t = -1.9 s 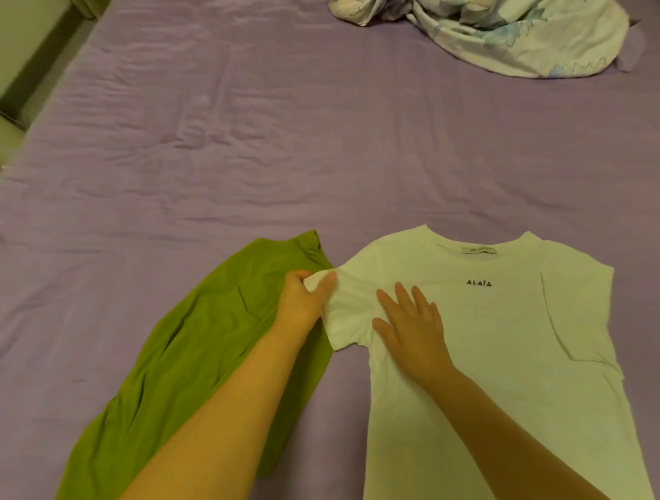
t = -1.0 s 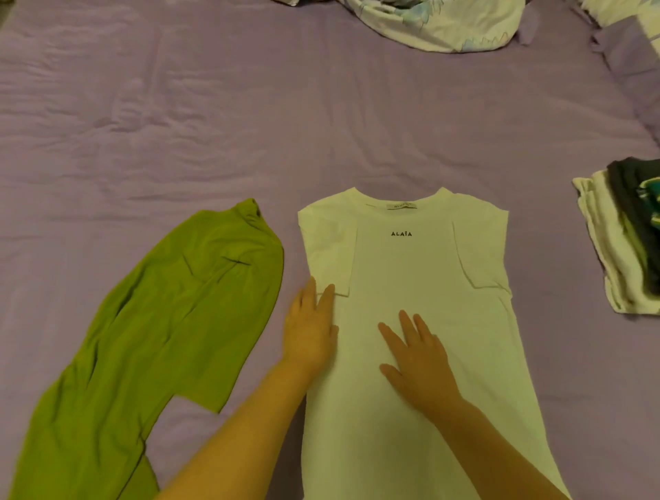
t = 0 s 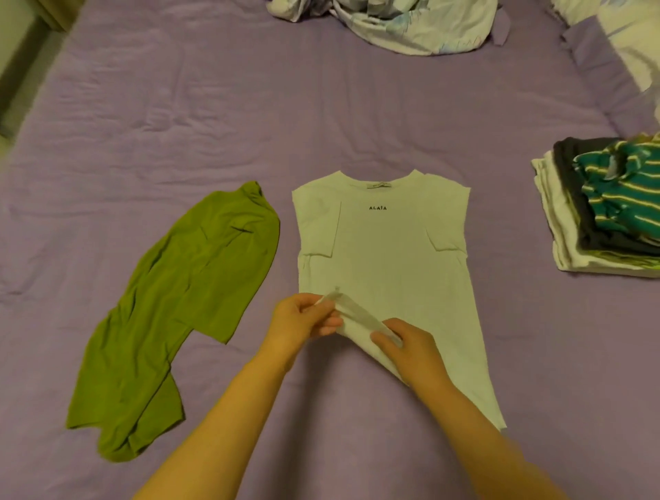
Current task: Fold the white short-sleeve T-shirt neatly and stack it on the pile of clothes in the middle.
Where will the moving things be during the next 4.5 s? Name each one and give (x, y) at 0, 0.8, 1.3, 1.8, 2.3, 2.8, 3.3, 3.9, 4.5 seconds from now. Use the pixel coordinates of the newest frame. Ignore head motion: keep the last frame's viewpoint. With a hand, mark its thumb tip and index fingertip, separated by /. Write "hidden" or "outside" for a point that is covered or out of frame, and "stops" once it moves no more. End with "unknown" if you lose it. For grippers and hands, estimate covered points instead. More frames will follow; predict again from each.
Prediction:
white short-sleeve T-shirt: (388, 287) (383, 257) (386, 240) (383, 238) (380, 238) (345, 220) (344, 232) (452, 208) outside
left hand: (331, 305)/(331, 303) (292, 226)/(297, 229) (307, 189)/(309, 196) (298, 189)/(302, 195) (307, 222)/(302, 235) (289, 203)/(312, 211) (320, 217)/(304, 218) (415, 177)/(425, 173) outside/(644, 117)
right hand: (374, 332)/(376, 339) (433, 217)/(451, 216) (456, 185)/(457, 181) (461, 177)/(466, 165) (442, 223)/(455, 218) (341, 210)/(349, 179) (366, 223)/(382, 212) (490, 178)/(482, 171) outside

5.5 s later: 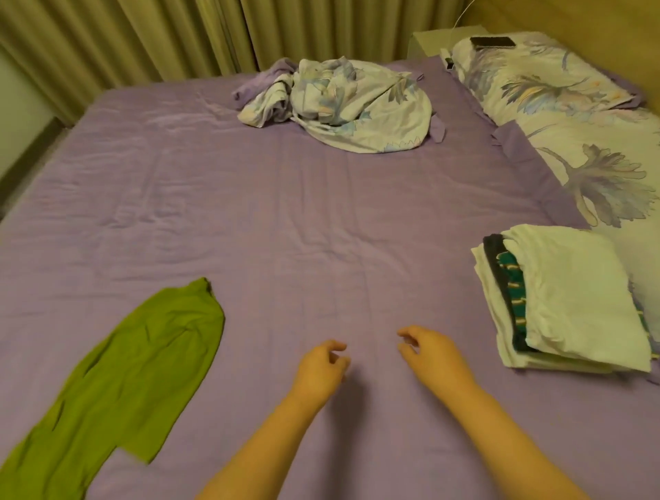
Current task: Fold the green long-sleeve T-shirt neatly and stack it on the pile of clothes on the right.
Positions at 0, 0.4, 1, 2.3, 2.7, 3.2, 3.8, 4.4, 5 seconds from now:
green long-sleeve T-shirt: (119, 392) (119, 392) (135, 405) (185, 401) hidden hidden hidden hidden hidden
left hand: (345, 354)/(343, 344) (171, 420)/(174, 412) (124, 393)/(132, 383) unknown
right hand: (401, 341)/(398, 328) (252, 401)/(257, 389) (189, 339)/(219, 321) unknown

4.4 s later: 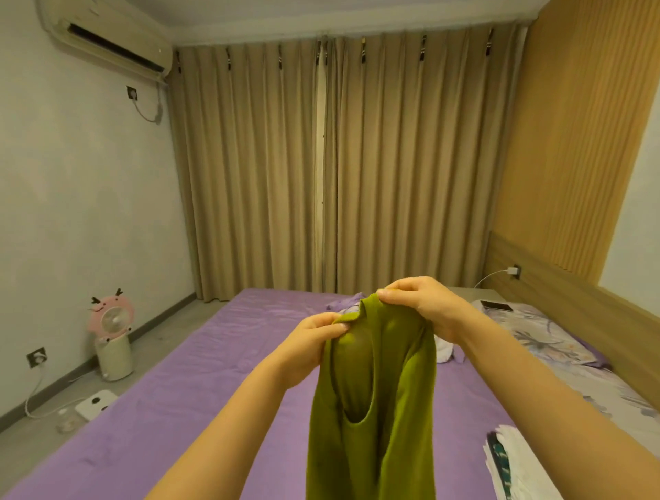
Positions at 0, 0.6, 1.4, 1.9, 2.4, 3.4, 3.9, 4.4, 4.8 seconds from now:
green long-sleeve T-shirt: (373, 412) (416, 404) (388, 427) (309, 428) (193, 485) outside outside (310, 484) (323, 494)
left hand: (348, 327)/(362, 326) (327, 376)/(332, 385) (300, 312)/(300, 315) (260, 293)/(243, 306) (147, 336)/(146, 343) (233, 415)/(227, 424) (261, 445)/(258, 450) (286, 405)/(286, 408) (322, 446)/(323, 432)
right hand: (375, 295)/(375, 304) (449, 264)/(447, 269) (455, 310)/(460, 313) (442, 299)/(436, 300) (391, 346)/(389, 344) (368, 429)/(372, 438) (363, 459)/(363, 464) (372, 417)/(374, 422) (383, 465)/(386, 460)

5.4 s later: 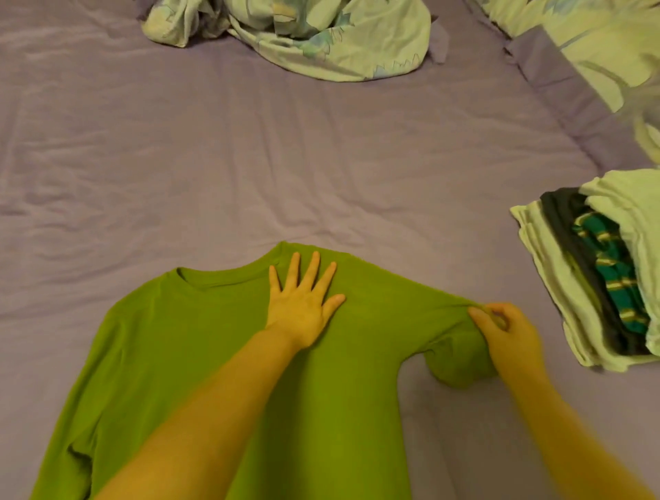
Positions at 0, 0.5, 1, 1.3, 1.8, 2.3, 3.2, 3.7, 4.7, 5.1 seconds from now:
green long-sleeve T-shirt: (273, 407) (262, 399) (276, 407) (258, 392) (284, 387) (273, 388) (266, 466) (249, 456) (218, 434) (197, 444)
left hand: (340, 295)/(332, 260) (358, 288)/(340, 253) (438, 335)/(418, 297) (421, 343)/(414, 304) (381, 275)/(380, 274) (391, 299)/(398, 265) (116, 470)/(120, 437) (82, 418)/(62, 435) outside outside
right hand: (470, 311)/(475, 313) (489, 330)/(496, 321) (515, 305)/(526, 284) (501, 345)/(510, 325) (488, 316)/(494, 320) (499, 321)/(511, 299) (221, 459)/(220, 430) (123, 377)/(138, 352) (104, 338)/(105, 307) (94, 332)/(82, 329)

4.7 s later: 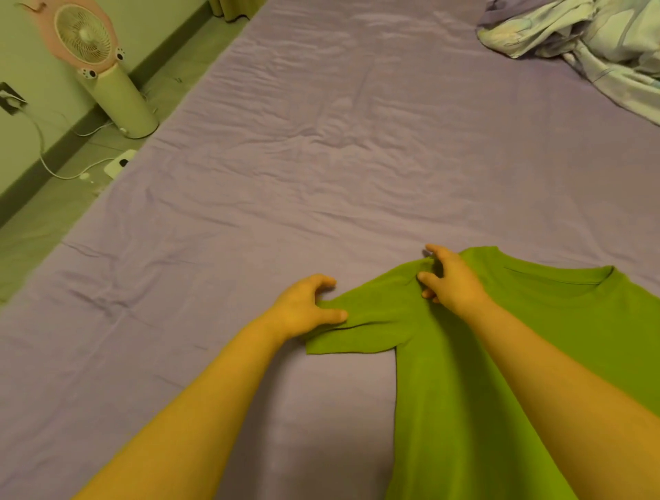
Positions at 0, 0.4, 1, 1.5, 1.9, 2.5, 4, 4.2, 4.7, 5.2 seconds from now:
green long-sleeve T-shirt: (526, 412) (523, 410) (524, 423) (563, 439) (559, 443) (538, 445) (494, 410) (470, 410) (461, 431) (461, 431)
left hand: (344, 318)/(335, 288) (331, 286)/(329, 296) (306, 287)/(293, 288) (448, 292)/(455, 294) (446, 330)/(447, 297) (497, 347)/(486, 322) outside outside/(649, 345) (602, 411)/(578, 369) outside
right hand: (422, 273)/(424, 249) (426, 265)/(430, 259) (392, 303)/(416, 270) (505, 292)/(456, 294) (491, 324)/(508, 294) (585, 379)/(583, 361) outside outside outside/(650, 411) outside

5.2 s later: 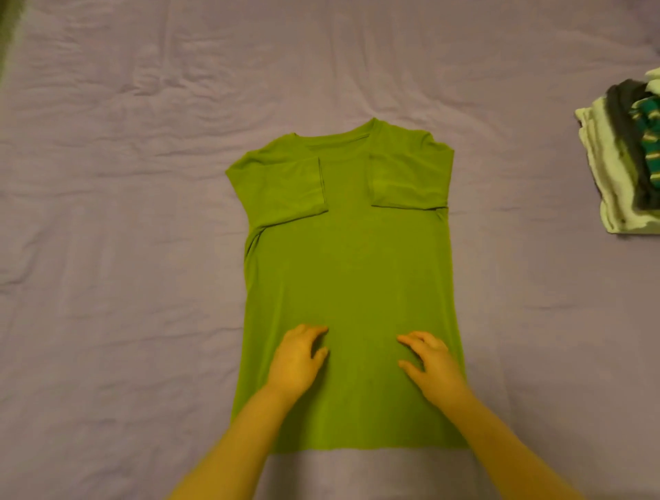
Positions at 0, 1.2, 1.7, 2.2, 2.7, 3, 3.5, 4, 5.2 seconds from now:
green long-sleeve T-shirt: (349, 289) (352, 257) (348, 233) (347, 204) (347, 204) (337, 205) (304, 195) (294, 197) (358, 253)
left hand: (326, 348)/(325, 327) (255, 320)/(261, 317) (251, 214)/(253, 212) (291, 161)/(277, 147) (353, 184)/(336, 163) (404, 174)/(399, 167) (258, 140)/(281, 132) (261, 191)/(266, 192) (302, 194)/(315, 188)
right hand: (401, 363)/(397, 338) (436, 306)/(435, 300) (424, 195)/(432, 182) (391, 160)/(403, 137) (425, 192)/(450, 169) (421, 190)/(437, 162) (266, 174)/(269, 126) (258, 225)/(263, 204) (393, 215)/(384, 202)

